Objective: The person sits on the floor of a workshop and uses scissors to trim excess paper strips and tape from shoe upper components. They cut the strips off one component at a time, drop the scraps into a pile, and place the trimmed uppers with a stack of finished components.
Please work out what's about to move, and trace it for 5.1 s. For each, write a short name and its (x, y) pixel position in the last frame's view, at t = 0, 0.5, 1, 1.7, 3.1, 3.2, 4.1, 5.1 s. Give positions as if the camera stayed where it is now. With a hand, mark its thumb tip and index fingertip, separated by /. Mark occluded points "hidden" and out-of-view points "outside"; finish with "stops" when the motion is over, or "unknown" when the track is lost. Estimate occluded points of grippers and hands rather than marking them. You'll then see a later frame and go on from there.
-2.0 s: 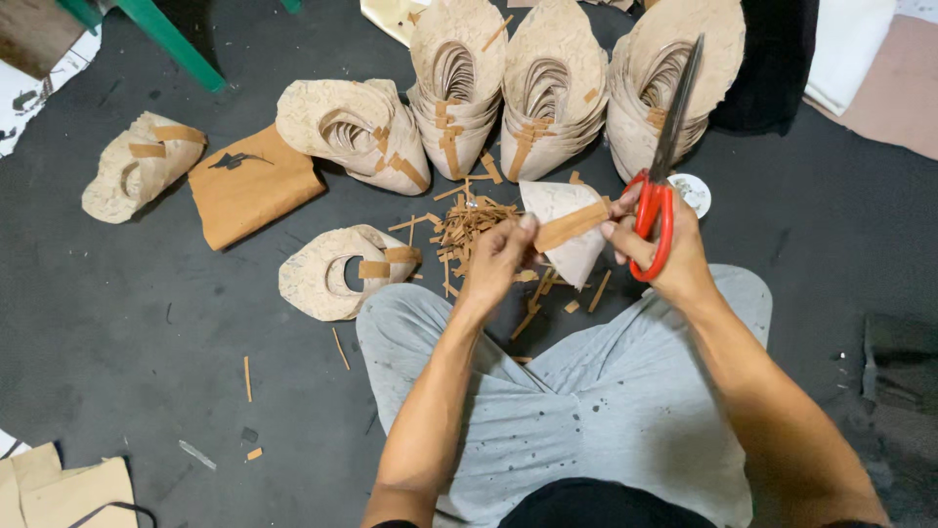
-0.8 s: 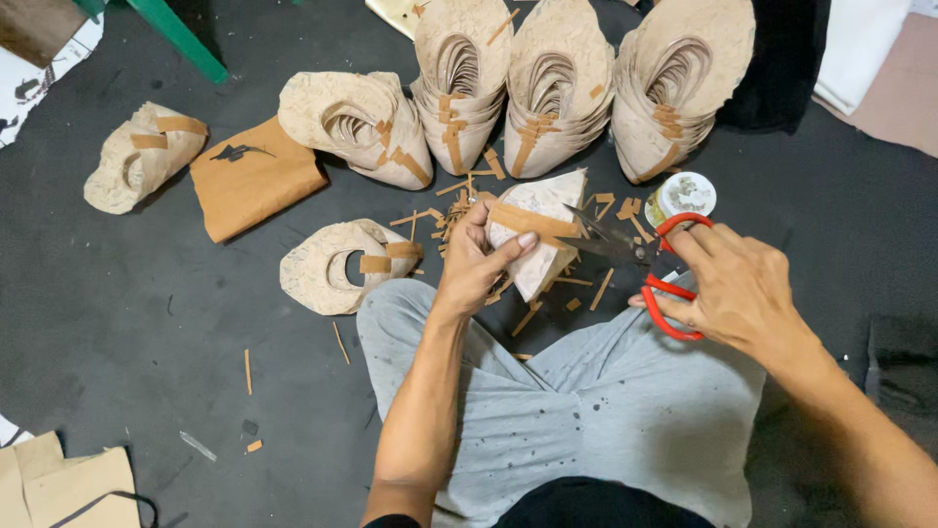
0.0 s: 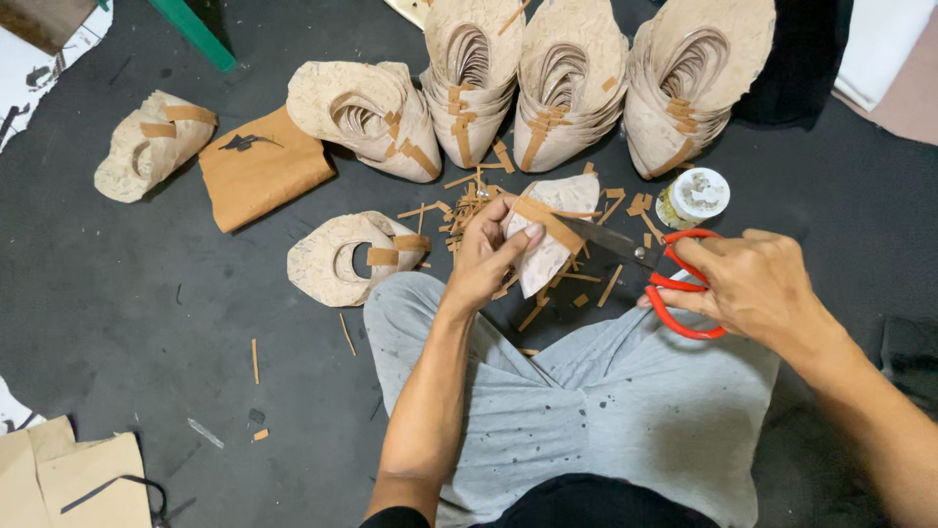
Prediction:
red-handled scissors: (642, 258) (624, 251) (655, 235) (649, 251) (639, 254) (635, 256) (681, 216) (654, 222)
beige shoe upper with tan strip: (551, 232) (565, 230) (565, 222) (558, 235) (567, 231) (567, 231) (592, 198) (230, 66)
left hand: (540, 233)/(538, 211) (556, 240)/(560, 224) (543, 233)/(548, 213) (531, 226)/(537, 208) (555, 243)/(558, 228) (560, 247)/(561, 230) (611, 270)/(614, 243) (323, 45)/(318, 23)
right hand: (650, 302)/(687, 253) (633, 293)/(665, 240) (652, 286)/(688, 235) (651, 297)/(690, 238) (647, 301)/(680, 251) (642, 301)/(675, 248) (646, 236)/(647, 218) (610, 255)/(623, 241)

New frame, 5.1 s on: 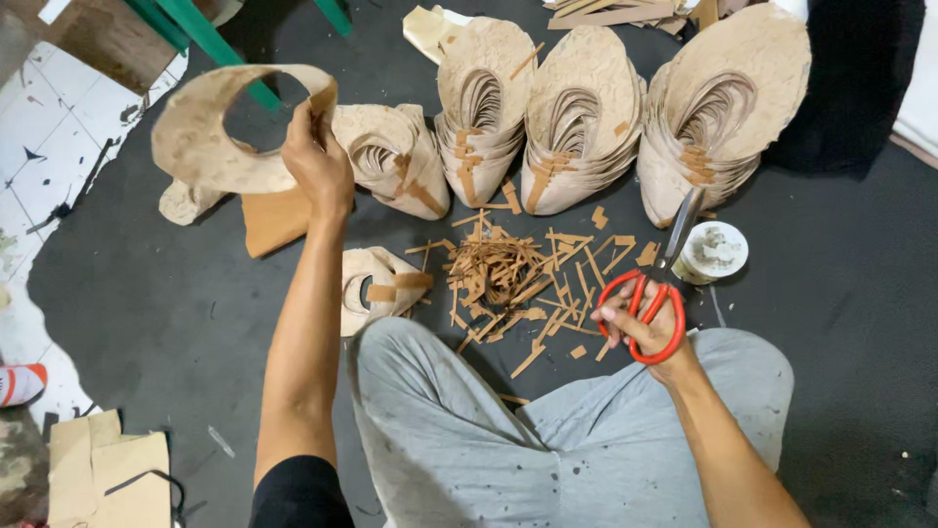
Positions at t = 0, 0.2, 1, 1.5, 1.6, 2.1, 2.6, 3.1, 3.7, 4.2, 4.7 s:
red-handled scissors: (658, 279) (661, 277) (645, 274) (631, 278) (624, 280) (584, 304) (573, 278) (600, 293) (642, 325) (616, 317) (617, 319)
beige shoe upper with tan strip: (242, 129) (312, 116) (361, 161) stops
beige shoe upper with tan strip: (377, 289) (377, 289) (281, 241) (500, 249) (498, 239) (494, 235) (501, 245) (505, 236) (520, 261) (533, 274) (525, 264)
left hand: (324, 107)/(319, 88) (381, 139)/(386, 132) (264, 226)/(275, 234) (483, 236)/(486, 215) (483, 236)/(488, 218) (488, 246)/(486, 225) (505, 247)/(499, 233) (502, 248)/(494, 217) (509, 280)/(515, 249) (524, 298)/(534, 263) (531, 288)/(546, 276)
right hand: (608, 310)/(625, 296) (611, 312)/(629, 297) (617, 286)/(624, 298) (617, 291)/(624, 295) (609, 295)/(622, 293) (573, 334)/(608, 296) (567, 320)/(603, 287) (585, 314)/(610, 306) (643, 358)/(675, 314) (627, 359)/(649, 306) (631, 361)/(658, 316)

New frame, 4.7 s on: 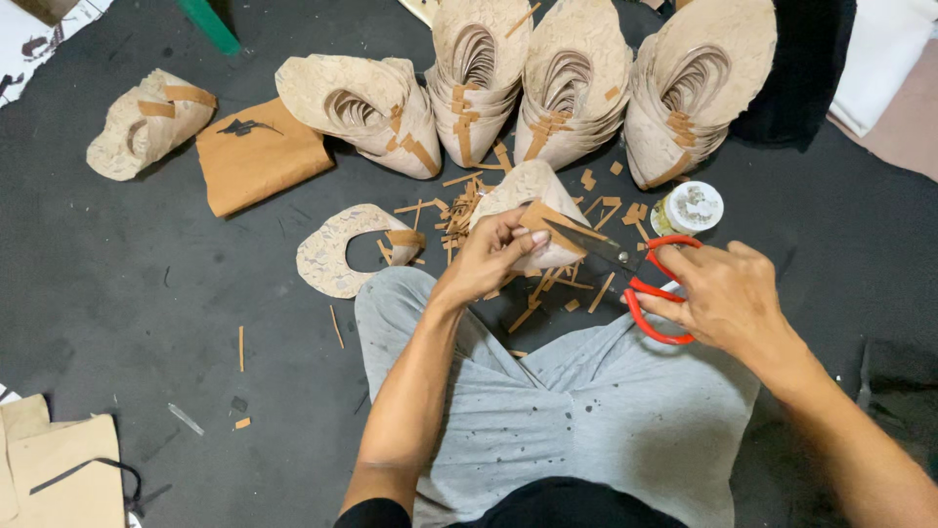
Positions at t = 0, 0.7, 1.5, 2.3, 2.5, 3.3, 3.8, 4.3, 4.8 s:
red-handled scissors: (626, 264) (619, 260) (609, 246) (653, 270) (652, 262) (644, 263) (636, 262) (627, 261) (620, 258)
beige shoe upper with tan strip: (531, 217) (542, 216) (582, 289) (544, 221) (549, 225) (554, 225) (553, 224) (560, 231) (561, 234)
left hand: (543, 237)/(556, 226) (550, 241)/(560, 233) (581, 270)/(575, 227) (529, 213)/(526, 199) (524, 213)/(528, 199) (533, 229)/(533, 198) (538, 231)/(536, 216) (549, 240)/(547, 224) (552, 242)/(546, 226)
right hand: (639, 302)/(664, 259) (631, 299)/(654, 256) (608, 285)/(609, 260) (633, 310)/(666, 263) (640, 309)/(680, 253) (646, 315)/(683, 263) (642, 310)/(676, 262) (636, 310)/(671, 258) (633, 300)/(663, 252)

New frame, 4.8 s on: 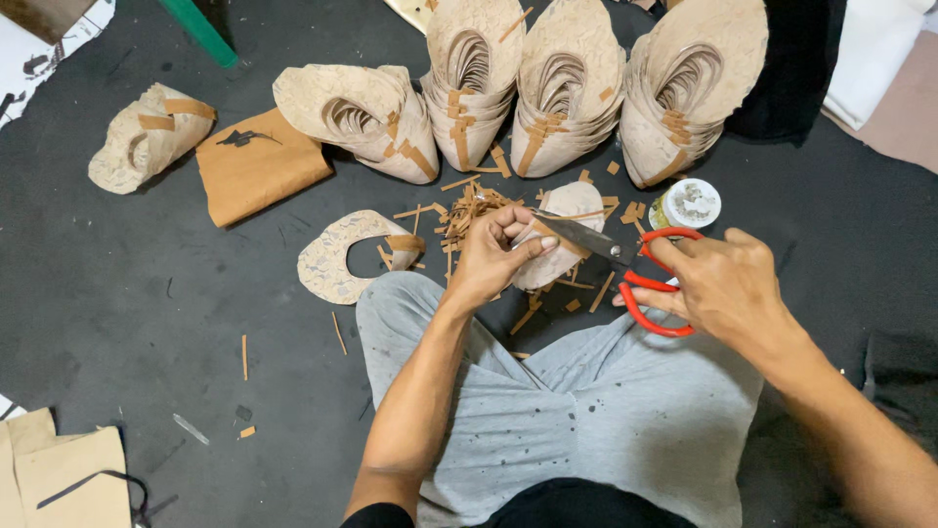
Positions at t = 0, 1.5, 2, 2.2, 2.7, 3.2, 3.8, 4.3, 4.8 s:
red-handled scissors: (619, 257) (591, 244) (574, 249) (562, 249) (590, 239) (630, 260) (609, 234) (640, 251) (646, 254)
beige shoe upper with tan strip: (558, 235) (238, 50) (353, 110) stops
beige shoe upper with tan strip: (358, 255) (358, 255) (358, 255) (352, 254) (502, 172) (524, 203) (528, 208) (519, 193) (547, 213)
left hand: (550, 243)/(543, 227) (340, 47)/(334, 34) (395, 197)/(360, 197) (393, 233)/(387, 237) (493, 176)/(495, 157) (512, 197)/(512, 170) (533, 205)/(525, 184) (525, 205)/(515, 175) (541, 236)/(548, 210)
right hand: (633, 299)/(661, 250) (564, 257)/(573, 257) (551, 259)/(559, 266) (547, 252)/(554, 264) (580, 246)/(576, 256) (619, 287)/(654, 254) (608, 274)/(642, 237) (622, 269)/(651, 253) (650, 295)/(676, 244)

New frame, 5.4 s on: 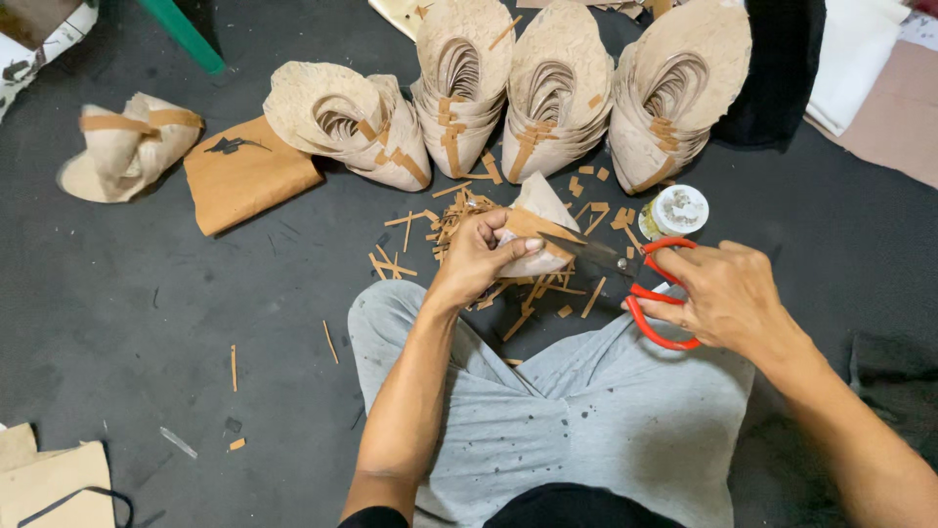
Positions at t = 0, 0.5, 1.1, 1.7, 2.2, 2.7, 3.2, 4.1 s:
red-handled scissors: (626, 267) (618, 265) (618, 260) (651, 237) (626, 244) (635, 246) (638, 259) (623, 256)
beige shoe upper with tan strip: (536, 227) (532, 227) (513, 219) (552, 223) (577, 300) (528, 225) (531, 213) (544, 227)
left hand: (534, 247)/(538, 227) (542, 247)/(548, 236) (537, 239)/(542, 225) (557, 248)/(557, 223) (580, 277)/(571, 242) (519, 211)/(522, 213) (524, 223)/(519, 203) (535, 240)/(532, 215)
right hand: (638, 307)/(665, 264) (630, 306)/(655, 262) (628, 302)/(656, 257) (618, 267)/(635, 249) (610, 287)/(615, 263) (617, 279)/(637, 257) (631, 303)/(664, 250) (626, 300)/(659, 251)

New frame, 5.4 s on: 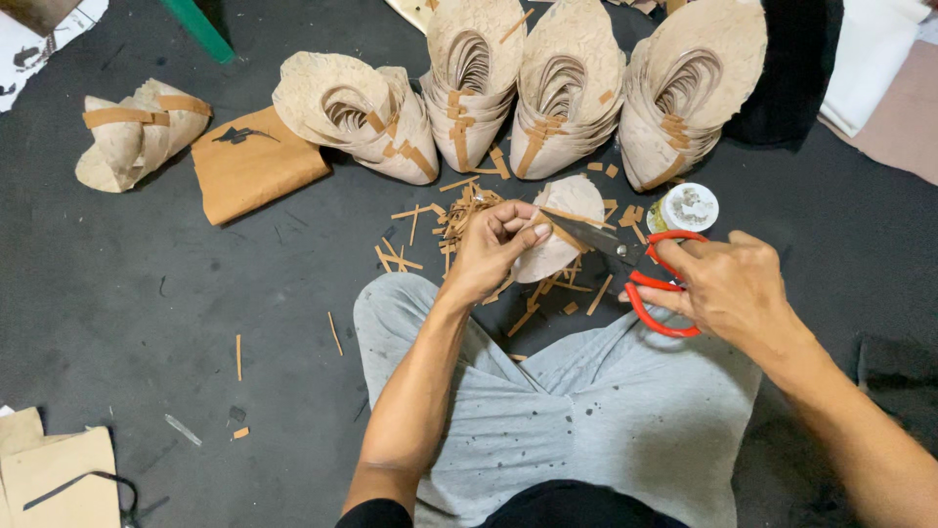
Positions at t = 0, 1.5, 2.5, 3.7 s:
red-handled scissors: (626, 255) (629, 244) (664, 222) (619, 253)
beige shoe upper with tan strip: (560, 227) (552, 251) (570, 236) (548, 250)
right hand: (637, 299)/(669, 255) (645, 282)/(676, 246) (615, 245)/(631, 237) (610, 286)/(657, 257)

